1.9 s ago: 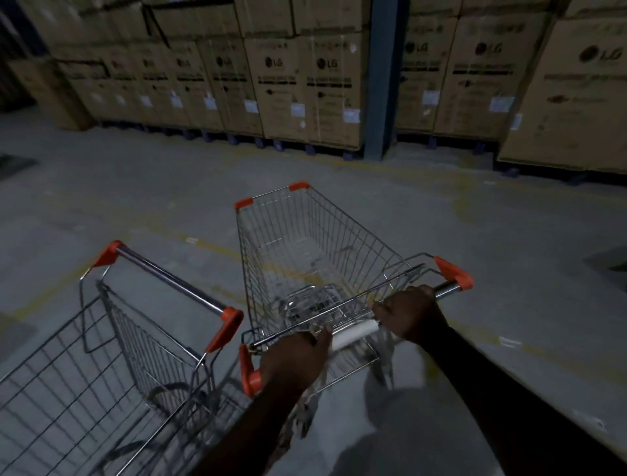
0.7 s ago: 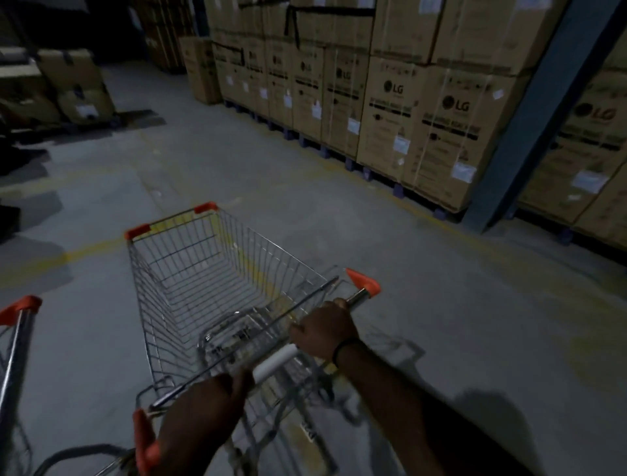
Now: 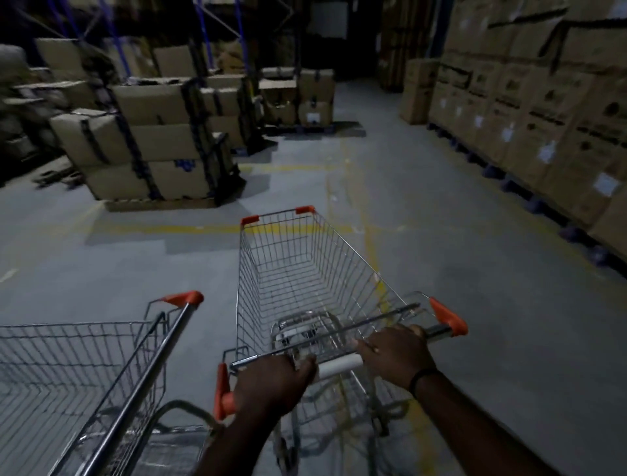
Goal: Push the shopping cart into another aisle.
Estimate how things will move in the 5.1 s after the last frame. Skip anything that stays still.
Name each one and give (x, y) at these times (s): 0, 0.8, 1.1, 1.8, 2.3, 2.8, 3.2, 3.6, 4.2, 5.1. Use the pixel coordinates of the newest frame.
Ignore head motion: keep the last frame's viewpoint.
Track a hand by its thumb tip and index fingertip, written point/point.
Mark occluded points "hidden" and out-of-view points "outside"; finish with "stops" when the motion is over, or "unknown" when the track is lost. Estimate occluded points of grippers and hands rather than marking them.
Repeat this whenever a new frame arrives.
wire shopping cart with white handle label: (306, 299) (231, 205) (205, 182) (136, 169) (73, 167) (18, 162) outside outside outside outside
left hand: (319, 353)/(290, 376) (261, 231)/(258, 229) (235, 202)/(232, 206) (170, 184)/(170, 197) (101, 185)/(101, 209) (20, 219)/(21, 233) outside outside outside outside
right hand: (356, 339)/(373, 351) (278, 212)/(291, 219) (245, 190)/(256, 197) (176, 175)/(189, 183) (111, 182)/(127, 186) (53, 181)/(75, 184) (5, 187)/(29, 187) outside outside outside

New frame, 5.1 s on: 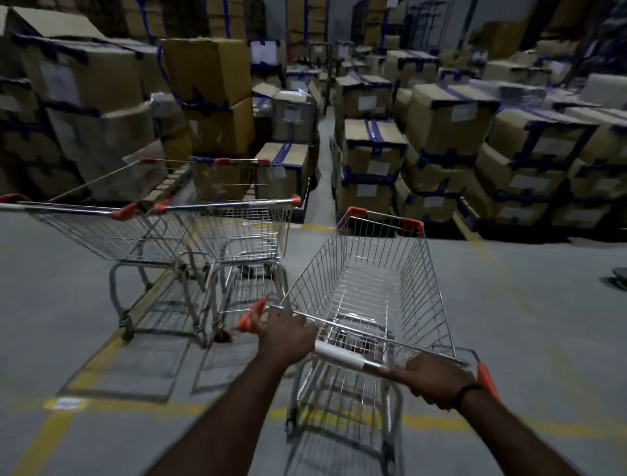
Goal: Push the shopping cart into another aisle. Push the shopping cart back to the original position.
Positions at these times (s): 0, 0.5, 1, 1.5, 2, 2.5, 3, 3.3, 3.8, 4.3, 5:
wire shopping cart with white handle label: (362, 299) (361, 257) (341, 230) (335, 228) (335, 224) (351, 233) stops
left hand: (312, 329)/(304, 331) (336, 251)/(326, 257) (343, 211)/(334, 221) (348, 202)/(333, 222) (347, 205)/(336, 213) (271, 196)/(259, 201) outside unknown
right hand: (378, 366)/(416, 391) (384, 258)/(407, 276) (383, 209)/(399, 223) (382, 202)/(400, 214) (378, 204)/(387, 214) (280, 184)/(292, 194) (6, 332)/(32, 325) outside unknown

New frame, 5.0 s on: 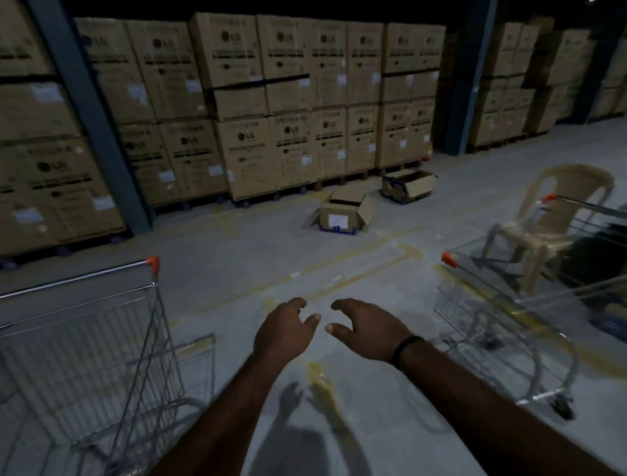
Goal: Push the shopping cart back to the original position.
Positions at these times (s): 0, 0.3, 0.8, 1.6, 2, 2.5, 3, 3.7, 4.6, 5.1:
wire shopping cart with chrome handle: (83, 388) (83, 388) (83, 388) (83, 388) (78, 405) (72, 427) (63, 423) (12, 467) outside hidden
left hand: (319, 312)/(304, 301) (292, 269)/(275, 266) (231, 246)/(215, 248) (128, 251)/(119, 257) (111, 261)/(100, 270) (77, 273)/(71, 285) (51, 275)/(59, 285) (42, 306)/(65, 315) outside outside
right hand: (325, 322)/(332, 299) (306, 269)/(306, 256) (254, 238)/(249, 231) (146, 236)/(142, 240) (104, 243)/(98, 248) (55, 278)/(50, 293) (31, 292)/(24, 303) (41, 289)/(21, 306) outside outside

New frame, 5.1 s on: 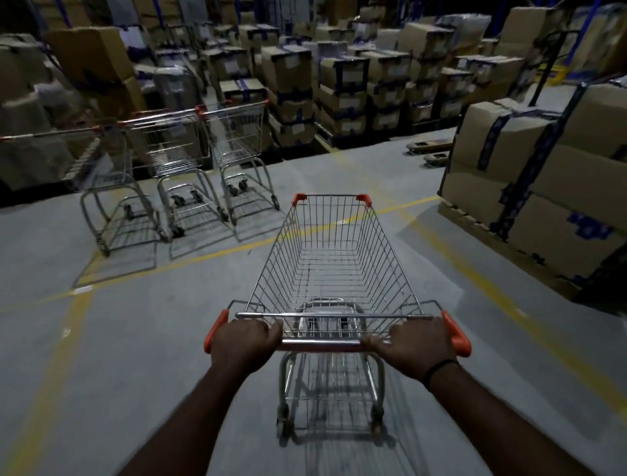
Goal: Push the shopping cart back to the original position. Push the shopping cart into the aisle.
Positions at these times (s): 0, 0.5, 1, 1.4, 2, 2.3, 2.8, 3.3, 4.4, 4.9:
wire shopping cart with chrome handle: (331, 280) (318, 212) (311, 165) (314, 143) (311, 117) (303, 107) (302, 96) (303, 89) (296, 83) hidden
left hand: (278, 320)/(260, 341) (287, 239)/(272, 262) (290, 183)/(278, 200) (298, 155)/(287, 170) (300, 127)/(291, 139) (297, 116)/(289, 128) (299, 105)/(293, 115) (299, 98)/(295, 110) (269, 95)/(269, 99) (214, 120)/(214, 120)
right hand: (362, 337)/(404, 348) (347, 236)/(370, 254) (342, 181)/(354, 198) (341, 153)/(351, 169) (333, 127)/(341, 136) (327, 116)/(333, 125) (327, 104)/(331, 112) (322, 97)/(327, 105) (273, 90)/(279, 96) (226, 112)/(234, 116)

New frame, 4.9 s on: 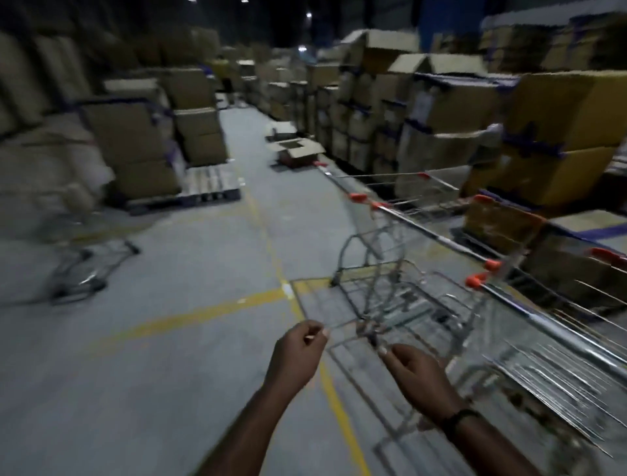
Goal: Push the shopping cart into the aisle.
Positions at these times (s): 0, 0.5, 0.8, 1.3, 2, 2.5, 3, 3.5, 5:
wire shopping cart missing one red corner: (64, 216) (64, 216) (64, 216) (64, 216) (64, 216) (64, 216) (64, 216) (64, 216) (36, 214)
left hand: (326, 331)/(326, 331) (176, 336)/(175, 333) (143, 296)/(142, 294) (115, 257)/(114, 257) (99, 207)/(98, 206) (102, 169)/(102, 169) (101, 146)/(102, 152) (97, 134)/(98, 134) (52, 142)/(53, 146)
right hand: (378, 346)/(400, 373) (233, 314)/(236, 326) (191, 273)/(194, 282) (149, 237)/(158, 247) (119, 193)/(123, 200) (114, 159)/(119, 164) (113, 144)/(118, 150) (116, 135)/(120, 140) (43, 141)/(45, 148)

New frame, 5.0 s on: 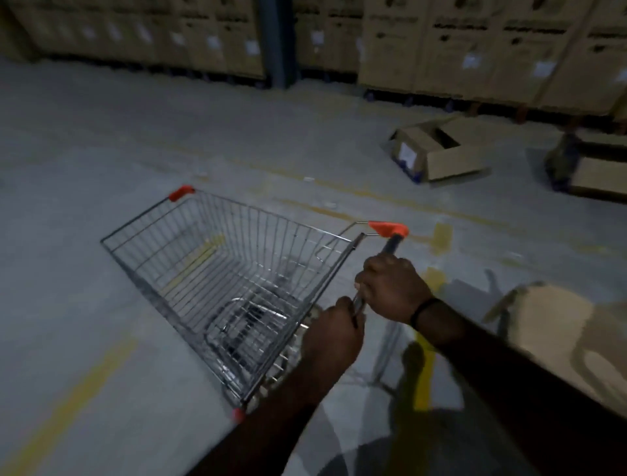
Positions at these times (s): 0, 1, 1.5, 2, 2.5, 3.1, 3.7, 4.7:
wire shopping cart missing one red corner: (245, 285) (220, 253) (181, 233) (169, 229) (140, 213) (91, 204) (24, 210) outside
left hand: (361, 310)/(350, 313) (313, 241)/(297, 261) (226, 218)/(216, 242) (207, 210)/(185, 222) (157, 186)/(138, 201) (104, 162)/(88, 178) (47, 155)/(34, 171) outside
right hand: (361, 284)/(366, 293) (304, 224)/(313, 235) (261, 198)/(266, 203) (235, 180)/(238, 183) (187, 156)/(199, 167) (132, 142)/(145, 151) (70, 133)/(86, 144) outside

